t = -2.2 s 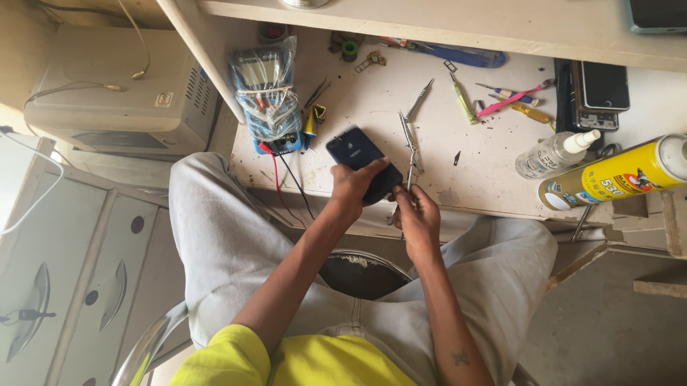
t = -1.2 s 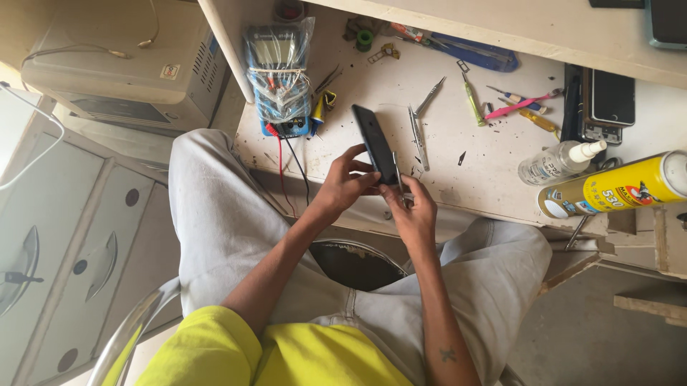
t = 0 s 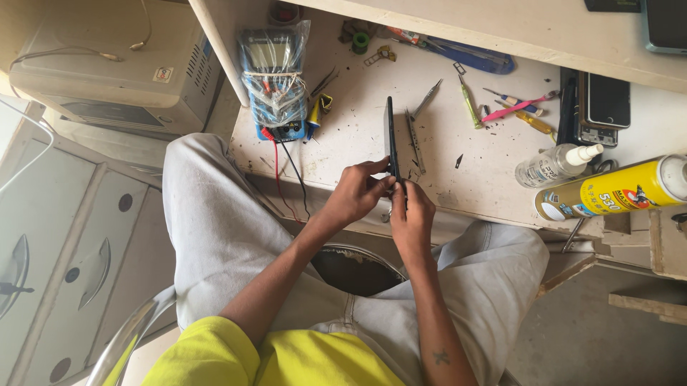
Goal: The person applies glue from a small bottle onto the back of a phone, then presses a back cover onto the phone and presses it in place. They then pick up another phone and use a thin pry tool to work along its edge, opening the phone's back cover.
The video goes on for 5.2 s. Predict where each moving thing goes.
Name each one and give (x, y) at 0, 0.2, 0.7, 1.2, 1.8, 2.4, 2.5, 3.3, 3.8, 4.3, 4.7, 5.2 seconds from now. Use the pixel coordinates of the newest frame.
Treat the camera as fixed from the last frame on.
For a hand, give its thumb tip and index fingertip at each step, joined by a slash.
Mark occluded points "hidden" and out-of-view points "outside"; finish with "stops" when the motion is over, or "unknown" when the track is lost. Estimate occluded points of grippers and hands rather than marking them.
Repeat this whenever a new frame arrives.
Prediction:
black smartphone body: (391, 139) (390, 140) (391, 143) (395, 143) (395, 141) (396, 141) (397, 141) (401, 144) (396, 146) (390, 147) (379, 151) (361, 160)
black phone back cover: (394, 139) (394, 140) (393, 143) (402, 142) (403, 141) (405, 141) (405, 141) (408, 142) (428, 152) stops
thin metal pry tool: (408, 184) (407, 185) (419, 187) (447, 176) (456, 174) (436, 166) (437, 162) (429, 149) (468, 156) (482, 170) (478, 167) (466, 173)
yellow-edged phone battery: hidden hidden hidden hidden hidden hidden hidden hidden hidden (389, 152) (378, 157) (361, 165)
left hand: (392, 179)/(391, 159) (394, 182)/(389, 159) (405, 187)/(393, 178) (406, 185)/(392, 171) (406, 185)/(393, 173) (411, 189)/(396, 180) (411, 188)/(396, 181) (407, 187)/(395, 178) (393, 179)/(378, 179) (377, 170)/(368, 180) (359, 170)/(363, 180) (343, 180)/(347, 191)
right hand: (396, 185)/(394, 183) (400, 186)/(397, 180) (420, 184)/(412, 183) (445, 177)/(442, 168) (448, 173)/(443, 167) (429, 163)/(424, 155) (429, 159)/(425, 152) (417, 148)/(416, 142) (454, 147)/(452, 144) (482, 164)/(482, 160) (467, 167)/(464, 163) (438, 185)/(466, 176)

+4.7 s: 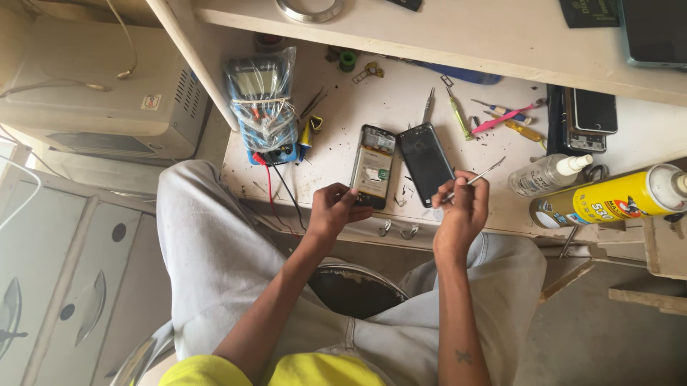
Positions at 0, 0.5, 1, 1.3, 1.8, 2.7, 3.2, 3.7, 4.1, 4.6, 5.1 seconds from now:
black smartphone body: (372, 166) (355, 176) (357, 173) stops
black phone back cover: (426, 164) (427, 165) (426, 168) (449, 159) (485, 179) (486, 173) stops
thin metal pry tool: (472, 180) (461, 184) (450, 190) (477, 190) (513, 212) (423, 185) (419, 176) (414, 177) (407, 171) stops
yellow-edged phone battery: (372, 173) (355, 182) (357, 179) stops
left hand: (354, 187)/(359, 196) (338, 198)/(343, 208) (344, 197)/(331, 205) (342, 195)/(330, 199) (343, 190)/(333, 191) (349, 190)/(333, 164) (349, 190)/(338, 153) stops
right hand: (461, 181)/(458, 177) (434, 197)/(461, 187) (444, 191)/(452, 194) (467, 188)/(471, 196) (503, 205)/(506, 213) (420, 184)/(417, 180) (413, 175)/(409, 173) (407, 176)/(405, 174) (400, 170)/(400, 166) stops

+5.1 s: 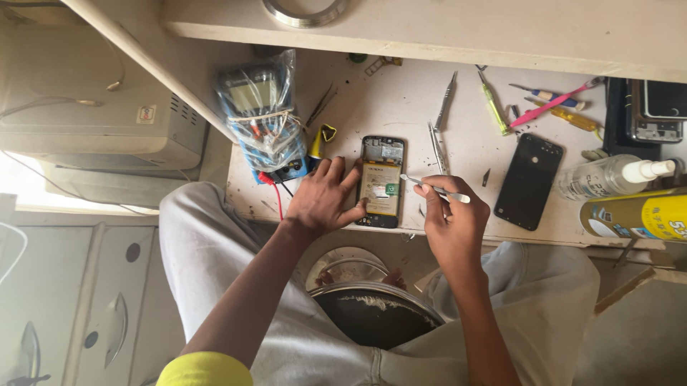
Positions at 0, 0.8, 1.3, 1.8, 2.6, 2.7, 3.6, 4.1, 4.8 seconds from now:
thin metal pry tool: (435, 189) (399, 141) (366, 149) (455, 176) (439, 187) (438, 187) (444, 194) (401, 217) (409, 219)
yellow-edged phone battery: (380, 189) (380, 189) (380, 189) (380, 189) (379, 187) (379, 187) (352, 173) (339, 165) (337, 168)
left hand: (368, 205)/(358, 162) (369, 203)/(358, 161) (369, 206)/(357, 163) (368, 203)/(358, 162) (375, 216)/(354, 157) (376, 220)/(354, 158) (357, 198)/(350, 178) (338, 187)/(341, 183) (335, 179)/(337, 174)
right hand: (427, 185)/(426, 182) (391, 139)/(401, 147) (381, 159)/(384, 160) (451, 177)/(443, 177) (427, 184)/(422, 184) (425, 186)/(419, 186) (427, 198)/(422, 194) (382, 217)/(381, 183) (382, 217)/(379, 186)

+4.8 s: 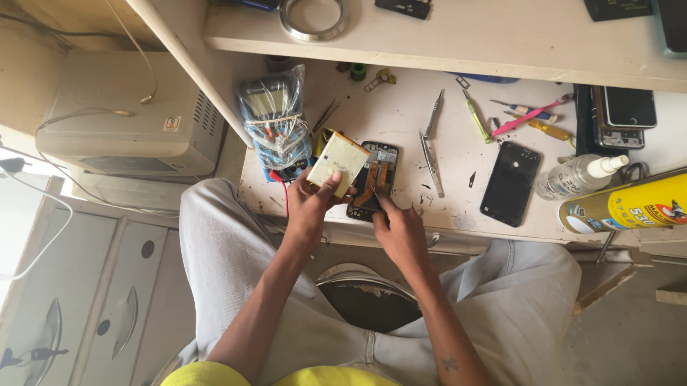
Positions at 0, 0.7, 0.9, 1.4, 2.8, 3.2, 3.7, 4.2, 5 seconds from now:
thin metal pry tool: (404, 217) (405, 217) (404, 214) (426, 223) (443, 195) (410, 177) stops
yellow-edged phone battery: (338, 164) (374, 111) (372, 118) stops
lime-green screwdriver: (477, 117) (477, 117) (477, 117) (477, 117) (477, 117) (477, 117) (477, 117) (469, 113) (479, 144)
left hand: (337, 174)/(338, 171) (378, 114)/(377, 111) (353, 149)/(348, 139) (347, 224)/(340, 224) (360, 224)/(366, 209) (358, 226)/(364, 209) (362, 224)/(367, 207) (361, 231)/(375, 205) (372, 208)/(370, 192)
right hand: (379, 213)/(376, 184) (379, 214)/(378, 186) (379, 212)/(377, 184) (426, 195)/(416, 188) (453, 186)/(444, 179) (410, 197)/(412, 175) (432, 174)/(440, 170) (481, 137)/(487, 130) (485, 153)/(487, 144)

